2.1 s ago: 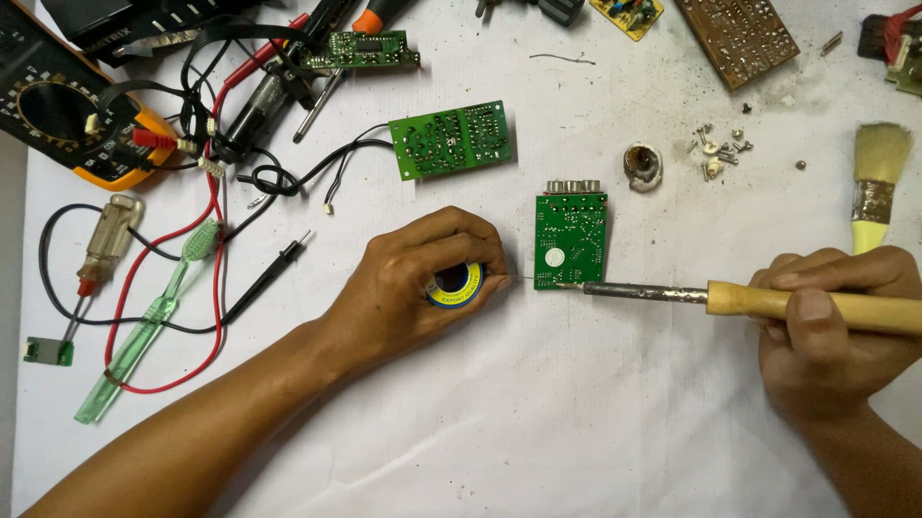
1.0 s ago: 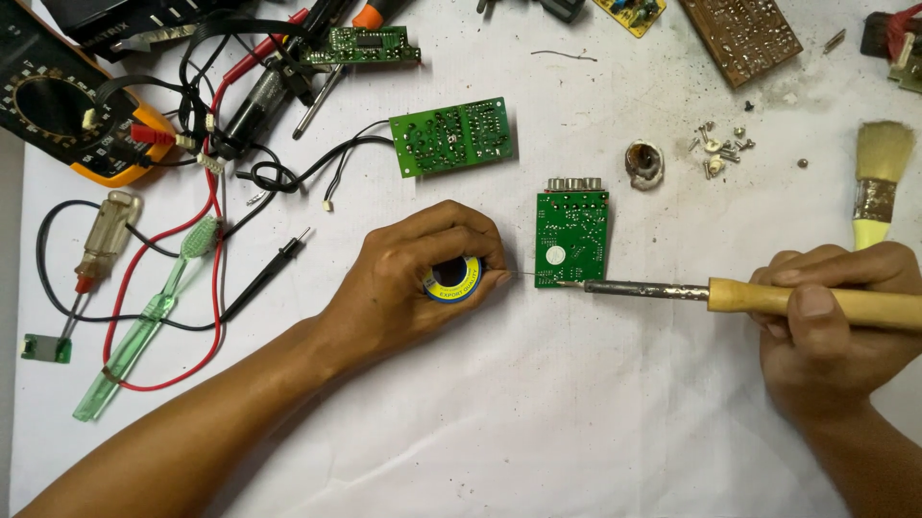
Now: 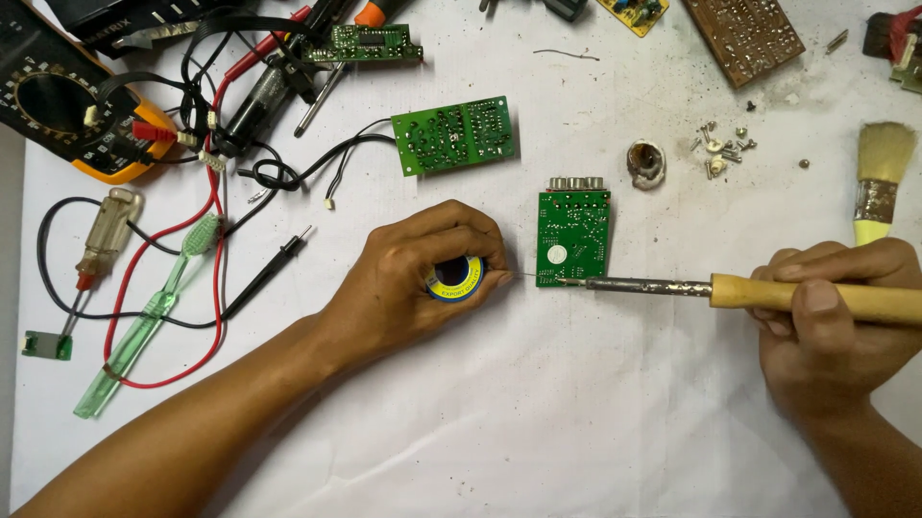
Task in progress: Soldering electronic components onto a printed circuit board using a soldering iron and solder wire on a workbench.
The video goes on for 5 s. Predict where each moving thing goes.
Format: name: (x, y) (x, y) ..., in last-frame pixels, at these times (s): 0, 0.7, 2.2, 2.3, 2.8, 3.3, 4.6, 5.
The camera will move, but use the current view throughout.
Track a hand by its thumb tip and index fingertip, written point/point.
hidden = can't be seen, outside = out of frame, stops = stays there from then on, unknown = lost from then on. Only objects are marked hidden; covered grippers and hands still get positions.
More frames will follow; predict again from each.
soldering iron with wooden handle: (723, 291) (717, 290) (815, 156) (779, 221) (738, 262) (708, 269) stops
blue and yellow solder wire spool: (452, 273) (453, 274) (432, 271) (433, 271) (437, 272) stops
left hand: (509, 276)/(502, 265) (509, 276)/(502, 268) (488, 273)/(479, 274) (489, 273)/(481, 274) (494, 272)/(485, 270) stops
right hand: (808, 274)/(808, 285) (802, 273)/(800, 281) (913, 131)/(882, 153) (871, 184)/(848, 205) (849, 227)/(819, 248) (808, 233)/(799, 246) (804, 237)/(794, 246) (802, 235)/(791, 251)

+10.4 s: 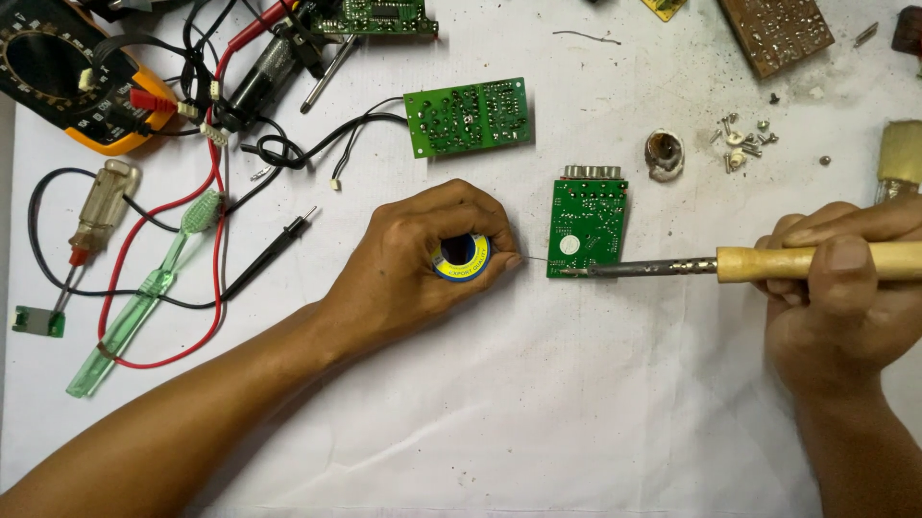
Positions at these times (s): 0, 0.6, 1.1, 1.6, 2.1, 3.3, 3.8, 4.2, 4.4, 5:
soldering iron with wooden handle: (729, 265) (736, 265) (745, 262) (735, 262) (730, 264) (734, 264) (746, 262) (752, 262) (744, 265) (737, 265)
right hand: (838, 231)/(821, 247) (854, 237)/(821, 251) (863, 232)/(834, 252) (853, 232)/(826, 249) (845, 233)/(821, 250) (841, 236)/(814, 252) (863, 235)/(836, 253) (870, 238)/(834, 257) (856, 237)/(828, 256) (850, 234)/(826, 251)

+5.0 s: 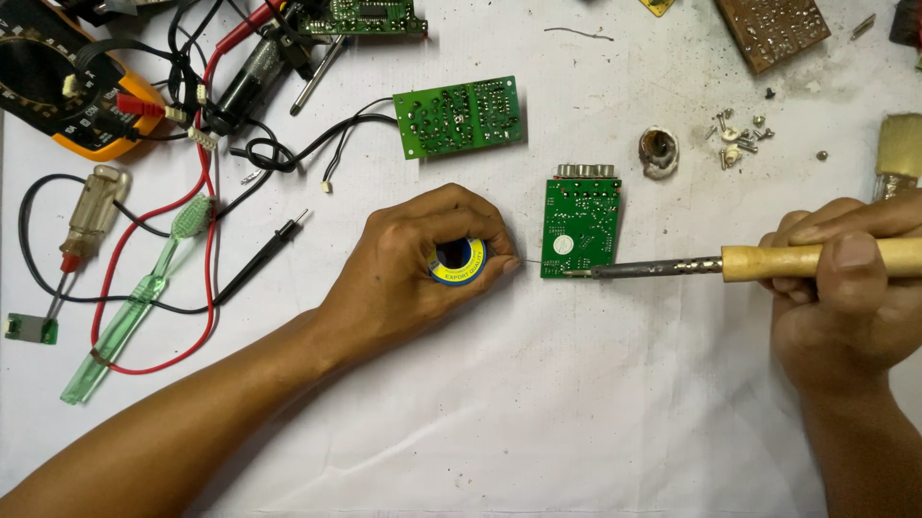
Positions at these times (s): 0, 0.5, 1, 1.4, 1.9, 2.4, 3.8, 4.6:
soldering iron with wooden handle: (733, 263) (771, 246) (735, 257) (733, 259) (741, 257) (734, 258) (747, 253) (733, 256)
right hand: (846, 231)/(822, 247) (888, 221)/(855, 239) (846, 221)/(832, 234) (837, 225)/(824, 235) (848, 228)/(823, 245) (844, 222)/(825, 240) (856, 218)/(838, 232) (833, 217)/(824, 233)

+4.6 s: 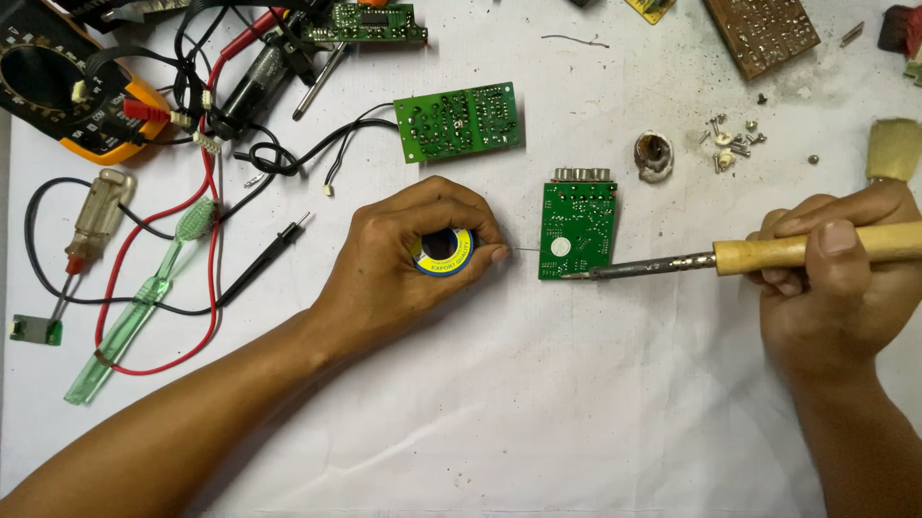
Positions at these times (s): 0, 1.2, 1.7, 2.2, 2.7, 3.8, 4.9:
soldering iron with wooden handle: (726, 258) (761, 246) (811, 227) (833, 227) (833, 230) (788, 258) (791, 251)
blue and yellow solder wire spool: (442, 248) (441, 248) (417, 266) (398, 253) hidden hidden hidden
left hand: (504, 251)/(497, 245) (504, 251)/(497, 242) (490, 300)/(484, 224) (548, 302)/(568, 192) (554, 280)/(564, 190) (570, 288)/(515, 177) (569, 288)/(518, 173)
right hand: (822, 219)/(814, 235) (871, 213)/(825, 240) outside/(881, 215) outside outside/(919, 219) outside/(844, 274) outside/(855, 248)

